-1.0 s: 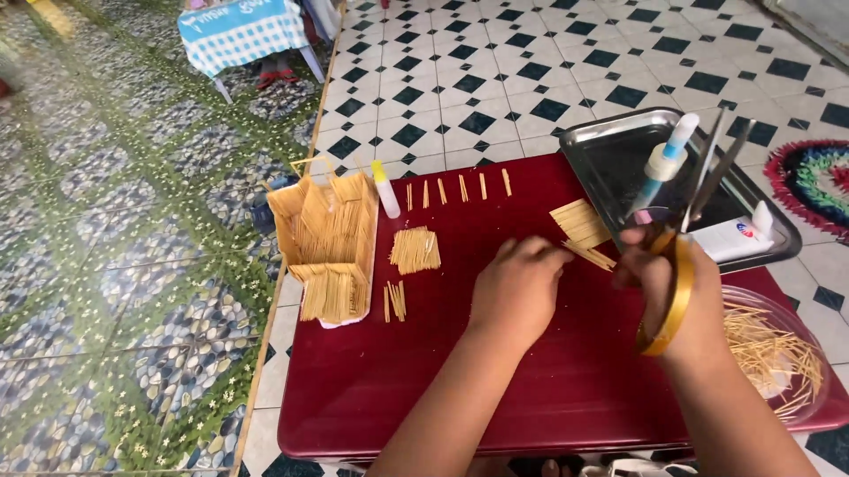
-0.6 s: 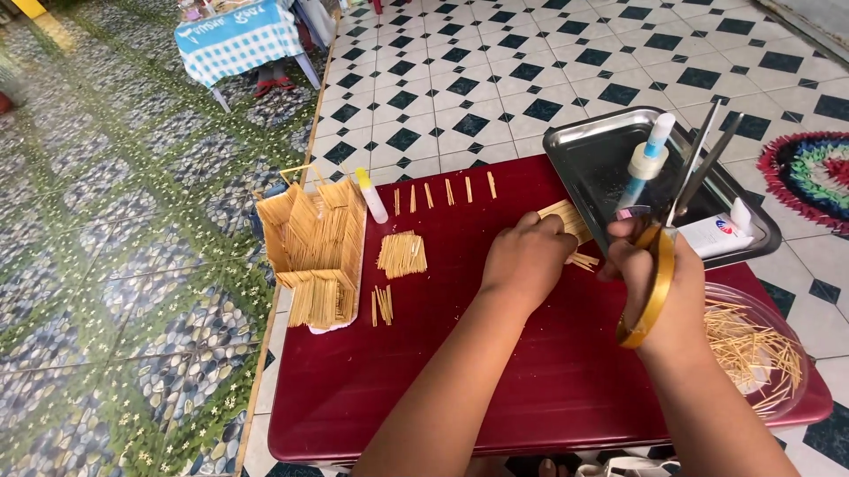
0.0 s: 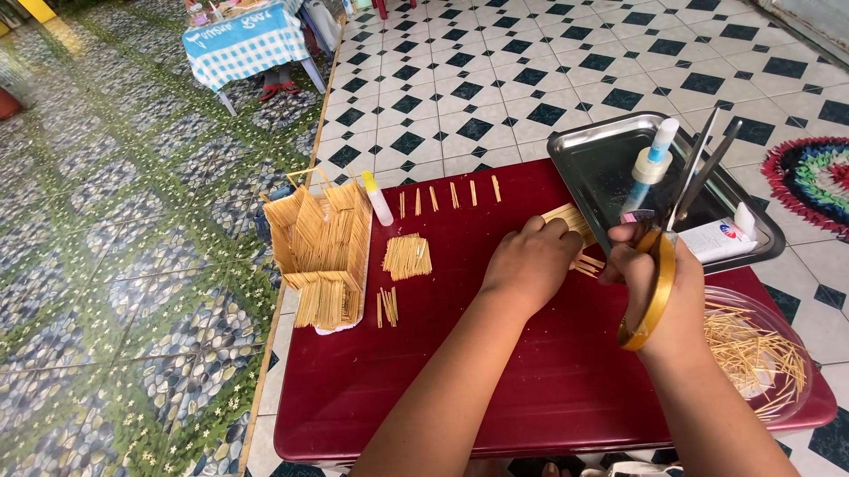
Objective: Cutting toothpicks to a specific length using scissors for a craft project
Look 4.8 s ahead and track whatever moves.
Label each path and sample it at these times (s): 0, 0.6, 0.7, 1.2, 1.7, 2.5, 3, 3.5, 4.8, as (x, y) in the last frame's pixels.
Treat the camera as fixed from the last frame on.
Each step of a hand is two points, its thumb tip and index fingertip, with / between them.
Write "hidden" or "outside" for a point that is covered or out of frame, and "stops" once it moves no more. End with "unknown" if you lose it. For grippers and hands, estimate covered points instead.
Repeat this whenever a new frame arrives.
gold-handled scissors: (666, 237) (557, 286) (540, 302) (504, 335) (505, 334) (543, 307) (549, 307) (551, 299) (508, 334)
small bunch of toothpicks: (581, 262) (436, 301) (434, 303) (424, 298) (424, 295) (452, 309) (484, 339) (492, 342) (433, 303)
left hand: (559, 256)/(572, 251) (442, 307)/(439, 292) (434, 306)/(423, 296) (425, 304)/(431, 283) (419, 299)/(432, 286) (440, 307)/(465, 310) (488, 346)/(487, 349) (493, 348)/(493, 351) (431, 310)/(437, 291)
right hand: (621, 250)/(615, 227) (531, 311)/(521, 303) (515, 329)/(503, 323) (481, 368)/(479, 356) (483, 365)/(479, 345) (496, 335)/(496, 316) (497, 336)/(501, 317) (499, 333)/(507, 318) (481, 368)/(487, 348)

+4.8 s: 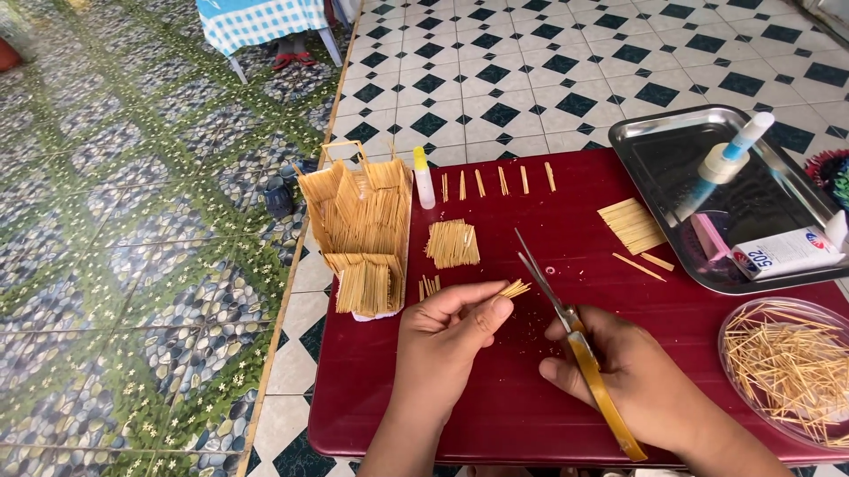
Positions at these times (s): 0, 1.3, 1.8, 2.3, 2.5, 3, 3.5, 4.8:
gold-handled scissors: (574, 334) (559, 346) (560, 346) (561, 344) (565, 345) (558, 348) stops
left hand: (505, 304)/(506, 282) (514, 305)/(520, 291) (516, 306)/(525, 293) (516, 306)/(525, 293) (514, 304)/(521, 292) (518, 305)/(524, 294) (515, 306)/(522, 296) (520, 309)/(527, 303)
right hand: (544, 369)/(548, 348) (530, 383)/(539, 359) (537, 378)/(554, 372) (541, 372)/(558, 370) (534, 380)/(538, 354) (530, 384)/(542, 362) (543, 378)/(554, 377) (530, 384)/(557, 371)

